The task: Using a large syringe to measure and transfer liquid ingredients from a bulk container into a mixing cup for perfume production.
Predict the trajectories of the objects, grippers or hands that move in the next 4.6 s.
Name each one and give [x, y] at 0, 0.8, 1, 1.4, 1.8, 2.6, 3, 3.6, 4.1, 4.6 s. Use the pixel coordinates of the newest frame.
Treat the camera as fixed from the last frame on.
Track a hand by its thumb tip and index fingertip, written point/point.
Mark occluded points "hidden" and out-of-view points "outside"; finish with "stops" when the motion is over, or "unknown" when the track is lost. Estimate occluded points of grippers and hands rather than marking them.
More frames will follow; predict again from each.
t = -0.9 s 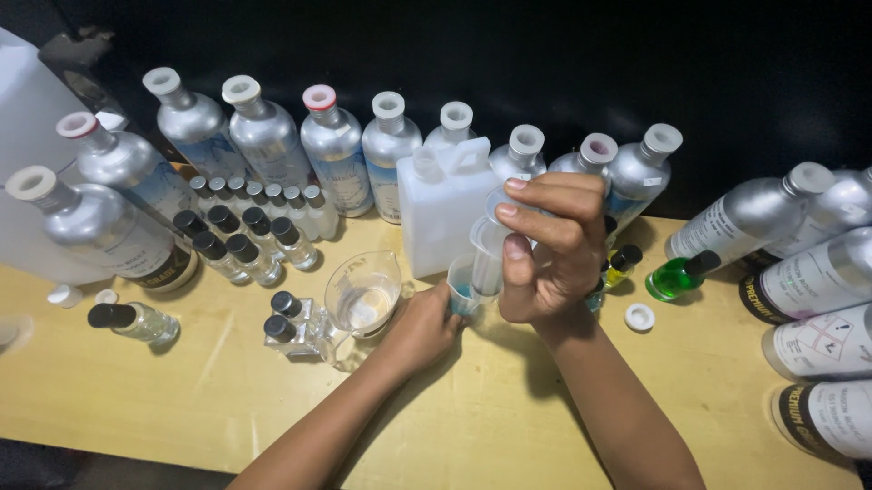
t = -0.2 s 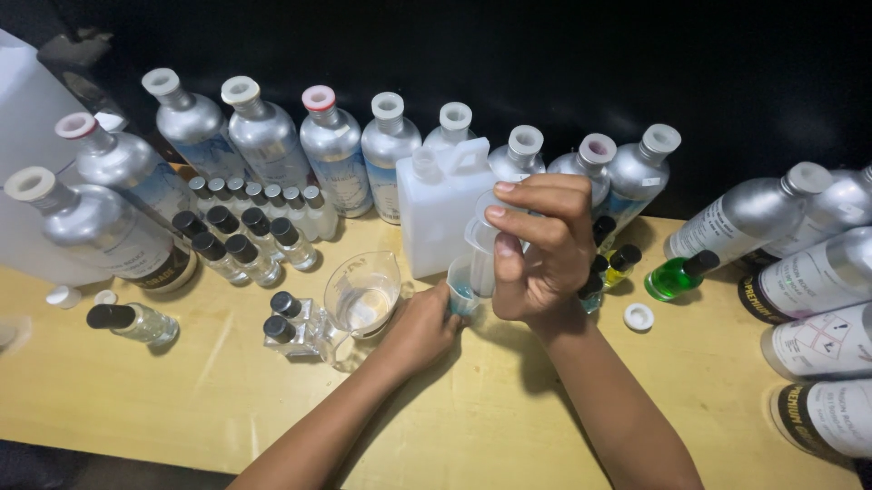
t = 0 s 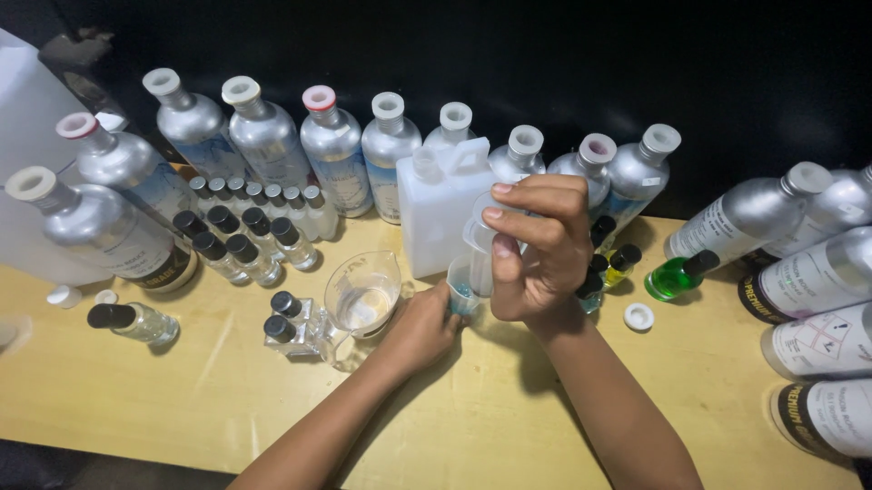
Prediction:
right hand: [504, 237]/[485, 220] [496, 243]/[476, 223] [497, 246]/[478, 224] [500, 244]/[478, 224] [503, 237]/[481, 222] [488, 227]/[451, 197] [496, 223]/[456, 222] [504, 217]/[458, 218] [505, 240]/[454, 196] [515, 213]/[458, 196]

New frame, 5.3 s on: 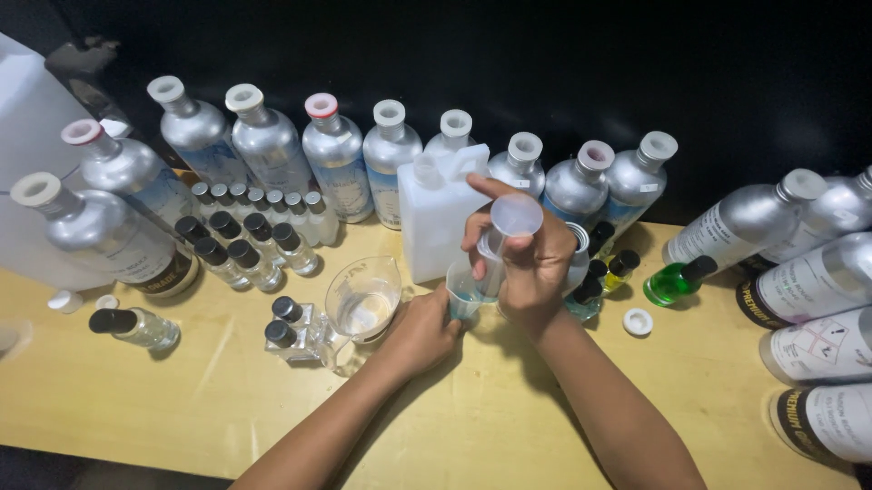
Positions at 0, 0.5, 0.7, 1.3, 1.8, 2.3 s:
right hand: [521, 242]/[474, 191] [513, 217]/[469, 191] [518, 235]/[469, 224] [500, 225]/[481, 203] [505, 223]/[481, 188] [506, 224]/[482, 172]

